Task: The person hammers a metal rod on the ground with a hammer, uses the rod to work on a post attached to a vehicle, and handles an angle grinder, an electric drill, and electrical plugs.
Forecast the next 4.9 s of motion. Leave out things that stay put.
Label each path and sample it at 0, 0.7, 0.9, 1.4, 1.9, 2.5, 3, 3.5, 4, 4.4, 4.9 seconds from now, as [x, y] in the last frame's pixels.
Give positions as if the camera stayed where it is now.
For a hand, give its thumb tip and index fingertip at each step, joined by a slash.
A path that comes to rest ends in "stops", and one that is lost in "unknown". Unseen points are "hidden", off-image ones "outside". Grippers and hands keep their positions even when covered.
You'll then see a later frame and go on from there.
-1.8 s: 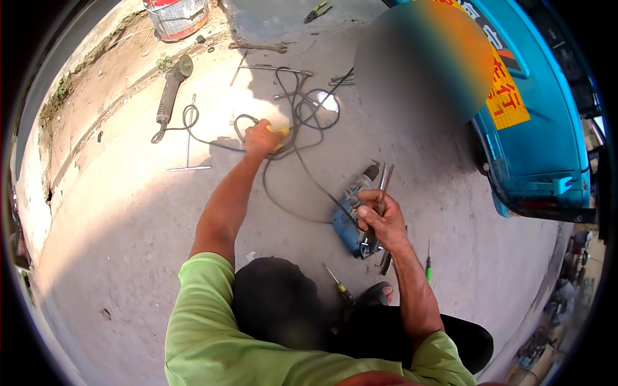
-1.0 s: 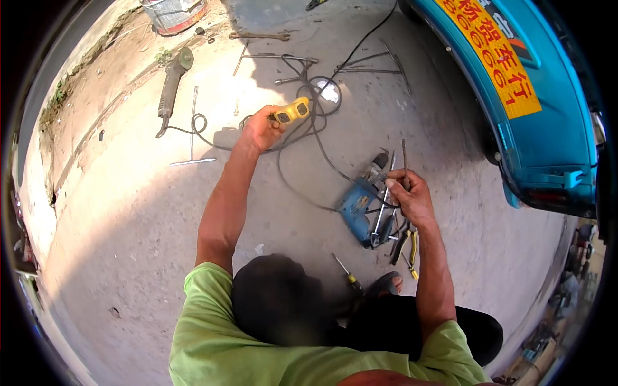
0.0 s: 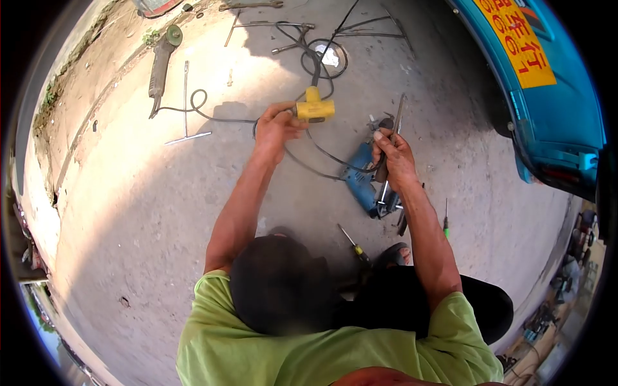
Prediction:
yellow extension socket: [315, 107] [328, 111] [328, 104] [343, 87] [325, 72] [326, 76] [328, 79] [348, 100] stops
angle grinder with green disc: [161, 62] [161, 62] [161, 62] [161, 62] [161, 62] [161, 62] [161, 62] [156, 60] [165, 65] [164, 91] [271, 120]
metal rod tool with brown handle: [392, 140] [346, 136] [351, 118] [372, 84] [375, 92] [366, 101] [362, 99] [394, 122] [402, 137] [367, 132] [337, 171]
black grinder power plug: [376, 128] [370, 107] [368, 101] [363, 86] [355, 94] [338, 91] [340, 94] [355, 118] stops
black drill power plug: [292, 112] [321, 133] [325, 130] [293, 126] [308, 158] [308, 158] [308, 158] [308, 158] [308, 158] [308, 158] hidden
left hand: [288, 114]/[294, 106] [316, 132]/[326, 127] [311, 130]/[322, 126] [304, 126]/[298, 102] [318, 51]/[322, 58] [319, 57]/[322, 61] [323, 64]/[322, 64] [168, 72]/[154, 74] [174, 69]/[172, 77] [152, 115]/[182, 90] [249, 99]/[287, 96]
right hand: [376, 135]/[376, 136] [337, 115]/[330, 126] [332, 108]/[334, 118] [345, 98]/[356, 86] [358, 90]/[358, 96] [343, 96]/[345, 101] [341, 94]/[344, 101] [384, 118]/[380, 128] [389, 134]/[384, 143] [346, 135]/[342, 139] [303, 189]/[311, 170]

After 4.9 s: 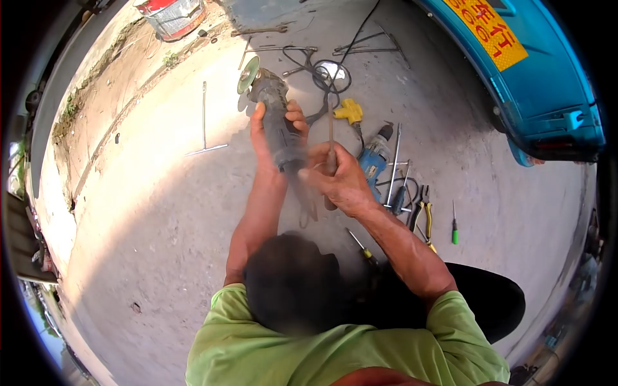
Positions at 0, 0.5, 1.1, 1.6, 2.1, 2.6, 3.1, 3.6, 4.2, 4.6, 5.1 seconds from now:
angle grinder with green disc: [276, 121] [320, 124] [306, 133] [300, 143] [311, 143] [314, 144] [311, 142] [315, 143] stops
metal rod tool with brown handle: [331, 157] [352, 170] [339, 173] [364, 144] [362, 132] [364, 136] [370, 146] [367, 137] stops
left hand: [258, 104]/[288, 102] [286, 111]/[316, 113] [290, 118]/[322, 119] [303, 144]/[314, 150] [320, 152]/[316, 151] [325, 155]/[319, 149] [321, 153]/[317, 148] [328, 156]/[318, 146] stops
right hand: [302, 172]/[309, 158] [323, 185]/[333, 168] [314, 184]/[330, 166] [365, 144]/[358, 149] [362, 129]/[362, 136] [363, 136]/[366, 139] [371, 133]/[357, 154] [366, 130]/[369, 147] [361, 135]/[367, 148] [361, 136]/[366, 140] [363, 137]/[369, 140]

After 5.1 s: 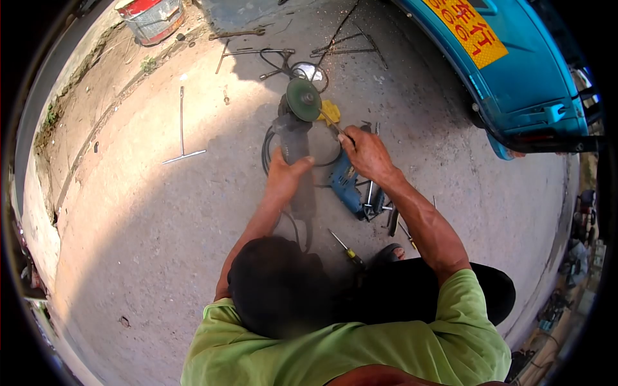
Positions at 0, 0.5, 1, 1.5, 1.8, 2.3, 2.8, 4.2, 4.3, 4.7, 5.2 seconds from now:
angle grinder with green disc: [295, 144] [296, 143] [298, 145] [297, 144] [292, 144] [298, 144] [298, 144] [258, 145] [255, 145] [250, 145] [211, 127]
metal rod tool with brown handle: [344, 136] [344, 136] [343, 134] [339, 136] [340, 139] [342, 150] [338, 151] [310, 171] [310, 173] [312, 174] [340, 168]
left hand: [309, 158]/[300, 148] [310, 157]/[301, 146] [311, 157]/[301, 149] [311, 156]/[302, 151] [306, 154]/[297, 149] [310, 156]/[302, 147] [310, 156]/[303, 149] [249, 132]/[269, 140] [249, 133]/[267, 140] [244, 133]/[263, 138] [208, 119]/[219, 123]
right hand: [342, 138]/[348, 141] [345, 136]/[346, 136] [342, 136]/[346, 134] [337, 138]/[341, 137] [334, 140]/[336, 138] [337, 135]/[328, 149] [332, 140]/[325, 154] [293, 187]/[298, 168] [291, 189]/[295, 169] [300, 182]/[300, 168] [330, 169]/[327, 168]

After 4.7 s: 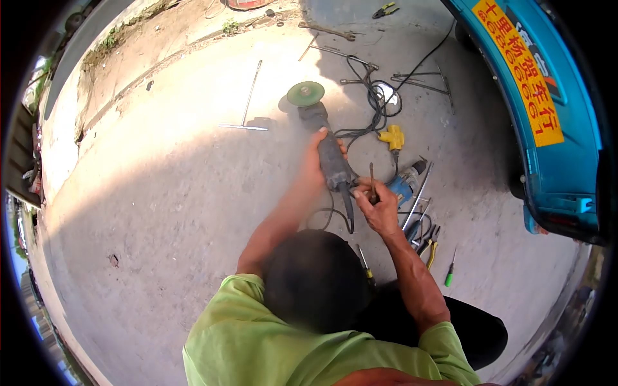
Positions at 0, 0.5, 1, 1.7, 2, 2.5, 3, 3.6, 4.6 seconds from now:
angle grinder with green disc: [324, 142] [283, 110] [273, 113] stops
metal rod tool with brown handle: [373, 190] [397, 193] [391, 194] [423, 189] [423, 192] [398, 171] [399, 166] [406, 160] [422, 152]
black grinder power plug: [395, 153] [395, 153] [395, 153] [395, 153] [395, 153] [395, 155] [386, 155] [374, 156] [338, 232]
left hand: [324, 128]/[338, 140] [283, 100]/[292, 109] [272, 107]/[275, 117] [316, 182]/[310, 165] [293, 198]/[300, 186] [282, 208]/[282, 195] [330, 179]/[329, 173] [373, 149]/[370, 155] [334, 189]/[335, 177]
right hand: [359, 193]/[363, 180] [389, 191]/[386, 189] [379, 193]/[378, 190] [418, 181]/[416, 178] [417, 181]/[415, 179] [394, 156]/[393, 157] [385, 153]/[398, 153] [390, 145]/[390, 153] [419, 143]/[410, 149]

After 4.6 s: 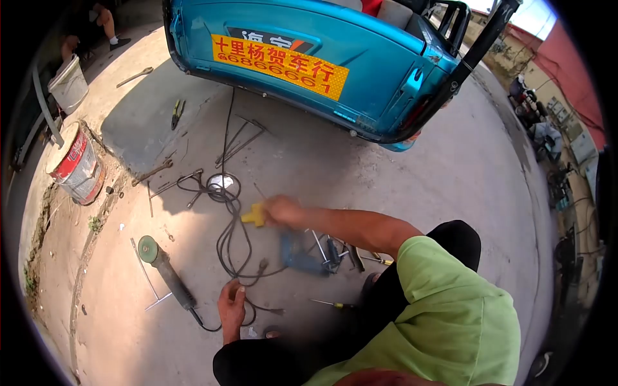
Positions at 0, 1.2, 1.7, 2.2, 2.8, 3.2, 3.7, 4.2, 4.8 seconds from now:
metal rod tool with brown handle: [269, 205] [221, 207] [343, 234] [464, 146] [461, 117] [459, 101] [452, 102] [457, 117] [461, 133]
left hand: [242, 290]/[237, 281] [222, 214]/[224, 209] [369, 229]/[327, 197] [479, 172]/[462, 150] [474, 150]/[459, 130] [478, 143]/[462, 121] [470, 134]/[448, 122] [470, 144]/[455, 114] [469, 139]/[453, 132]
right hand: [261, 203]/[260, 212] [506, 66]/[489, 54] [507, 20]/[496, 19] [504, 19]/[495, 19] [504, 20]/[492, 21] [501, 13]/[493, 19] [500, 15]/[493, 21] [500, 18]/[496, 22] [501, 23]/[488, 21]

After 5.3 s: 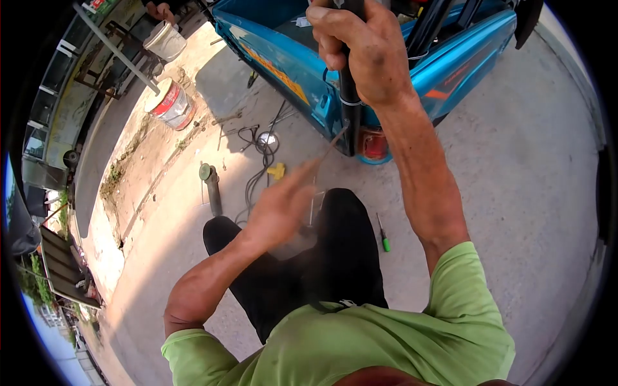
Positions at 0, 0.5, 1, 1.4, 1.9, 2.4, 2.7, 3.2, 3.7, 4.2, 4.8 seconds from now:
metal rod tool with brown handle: [315, 163] [314, 163] [322, 180] [314, 167] [311, 180] [310, 172] [303, 172] [320, 173] [308, 170] [304, 190] [321, 187]
left hand: [312, 190]/[312, 159] [308, 184]/[312, 151] [312, 183]/[333, 170] [314, 190]/[312, 156] [290, 182]/[314, 173] [312, 185]/[308, 158] [305, 180]/[303, 156] [308, 182]/[325, 175] [309, 185]/[309, 155] [296, 180]/[316, 177] [307, 206]/[334, 202]
right hand: [315, 6]/[314, 18] [312, 6]/[312, 16] [316, 9]/[314, 19] [318, 5]/[317, 16] [315, 12]/[313, 18] [316, 8]/[312, 18] [315, 11]/[313, 23] [312, 11]/[309, 16] [319, 12]/[315, 19] [308, 20]/[310, 20] [310, 16]/[320, 19]

